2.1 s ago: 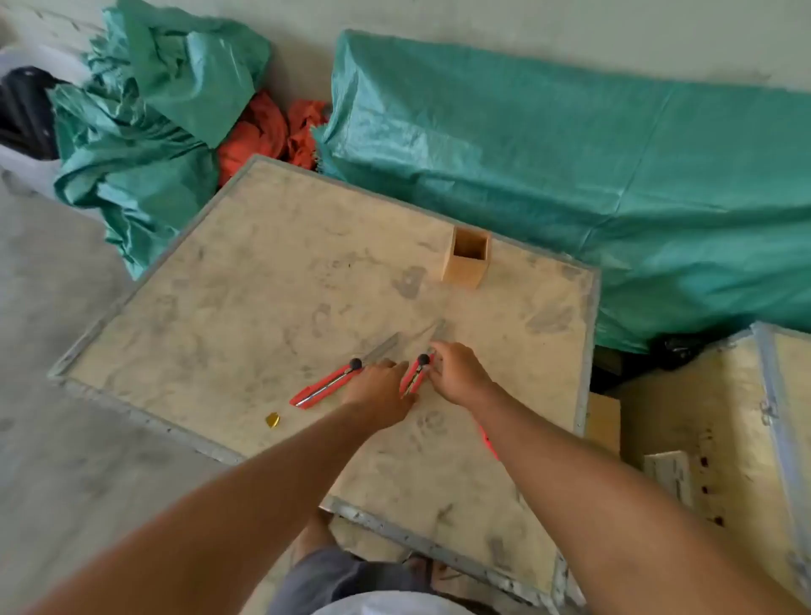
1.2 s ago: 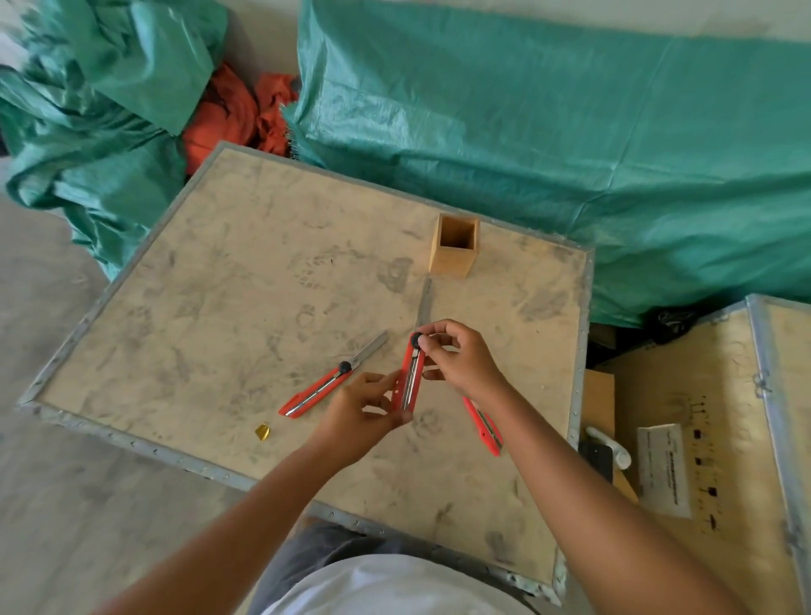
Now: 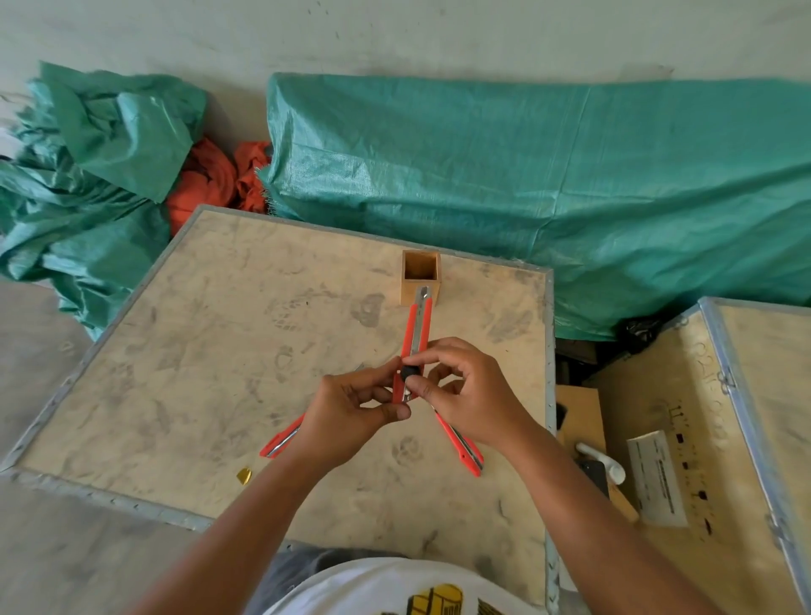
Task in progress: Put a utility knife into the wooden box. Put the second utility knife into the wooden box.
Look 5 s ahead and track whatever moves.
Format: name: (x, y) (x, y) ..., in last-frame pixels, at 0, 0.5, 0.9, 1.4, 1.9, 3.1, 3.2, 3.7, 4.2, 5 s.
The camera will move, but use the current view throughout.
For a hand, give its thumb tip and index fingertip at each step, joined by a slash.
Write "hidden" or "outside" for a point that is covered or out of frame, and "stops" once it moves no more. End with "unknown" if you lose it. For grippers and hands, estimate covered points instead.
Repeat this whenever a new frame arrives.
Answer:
red utility knife: (413, 346) (421, 336) (437, 261) (441, 245) (432, 260) stops
red utility knife: (286, 435) (286, 435) (286, 435) (286, 435) (286, 435) (305, 420) (306, 411) (350, 377) (360, 340) (397, 301)
left hand: (406, 414)/(404, 358) (409, 407)/(409, 352) (417, 317)/(419, 278) (416, 281)/(411, 262) (411, 282)/(400, 261) (293, 443)/(298, 420) (294, 435)/(295, 409) (325, 429)/(328, 389) (348, 415)/(348, 370) (377, 367)/(386, 326)
right hand: (409, 378)/(408, 355) (414, 355)/(424, 351) (443, 269)/(441, 253) (445, 251)/(439, 240) (439, 272)/(437, 260) (317, 399)/(320, 393) (323, 387)/(324, 378) (360, 360)/(354, 344) (354, 380)/(351, 363) (380, 330)/(399, 327)

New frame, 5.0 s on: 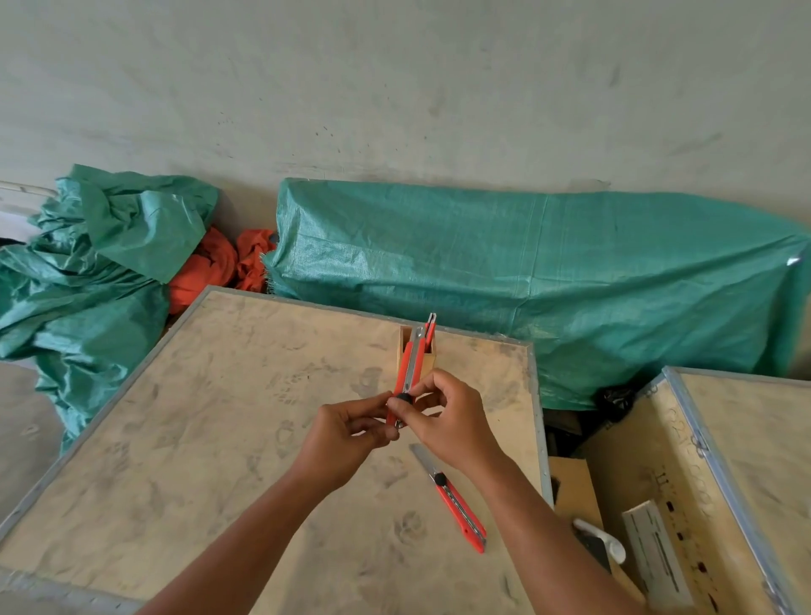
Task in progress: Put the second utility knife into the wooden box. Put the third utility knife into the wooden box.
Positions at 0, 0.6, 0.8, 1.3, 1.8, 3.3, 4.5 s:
red utility knife: (408, 373) (437, 311) (433, 318) (416, 332) stops
red utility knife: (460, 511) (460, 511) (460, 511) (460, 511) (460, 511) (445, 481) (374, 430)
left hand: (392, 434)/(399, 395) (416, 344)/(419, 322) (413, 352)/(400, 335) (411, 356)/(398, 337) (431, 426)/(419, 415) (444, 514)/(439, 478) (356, 477)/(363, 451)
right hand: (395, 398)/(410, 396) (437, 319)/(435, 310) (436, 324)/(431, 317) (439, 348)/(434, 340) (464, 404)/(455, 396) (452, 458)/(441, 442) (372, 469)/(365, 452)

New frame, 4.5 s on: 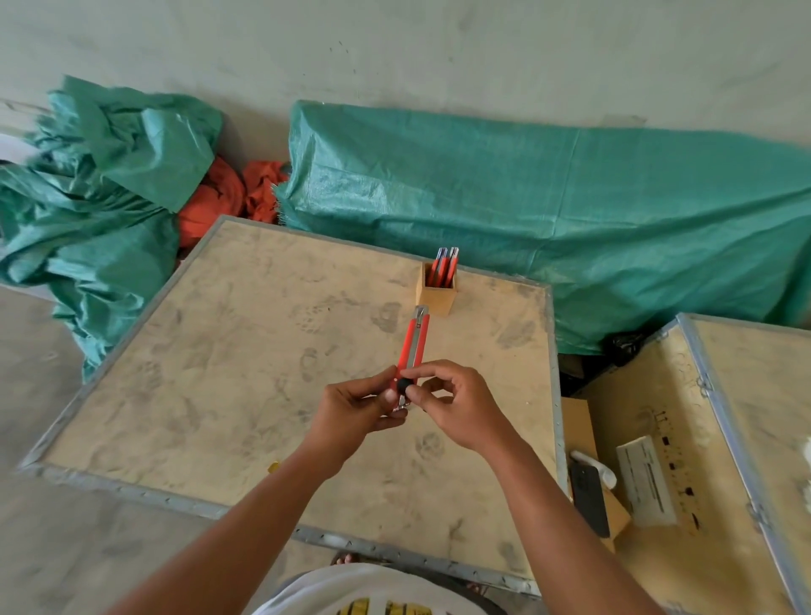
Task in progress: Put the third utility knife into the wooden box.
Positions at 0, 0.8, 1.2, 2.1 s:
red utility knife: (411, 356) (455, 301) (466, 244) (455, 267)
left hand: (395, 398)/(399, 375) (439, 332)/(439, 315) (443, 272)/(447, 259) (443, 289)/(430, 268)
right hand: (410, 392)/(403, 376) (460, 309)/(456, 297) (469, 255)/(465, 240) (453, 287)/(450, 271)

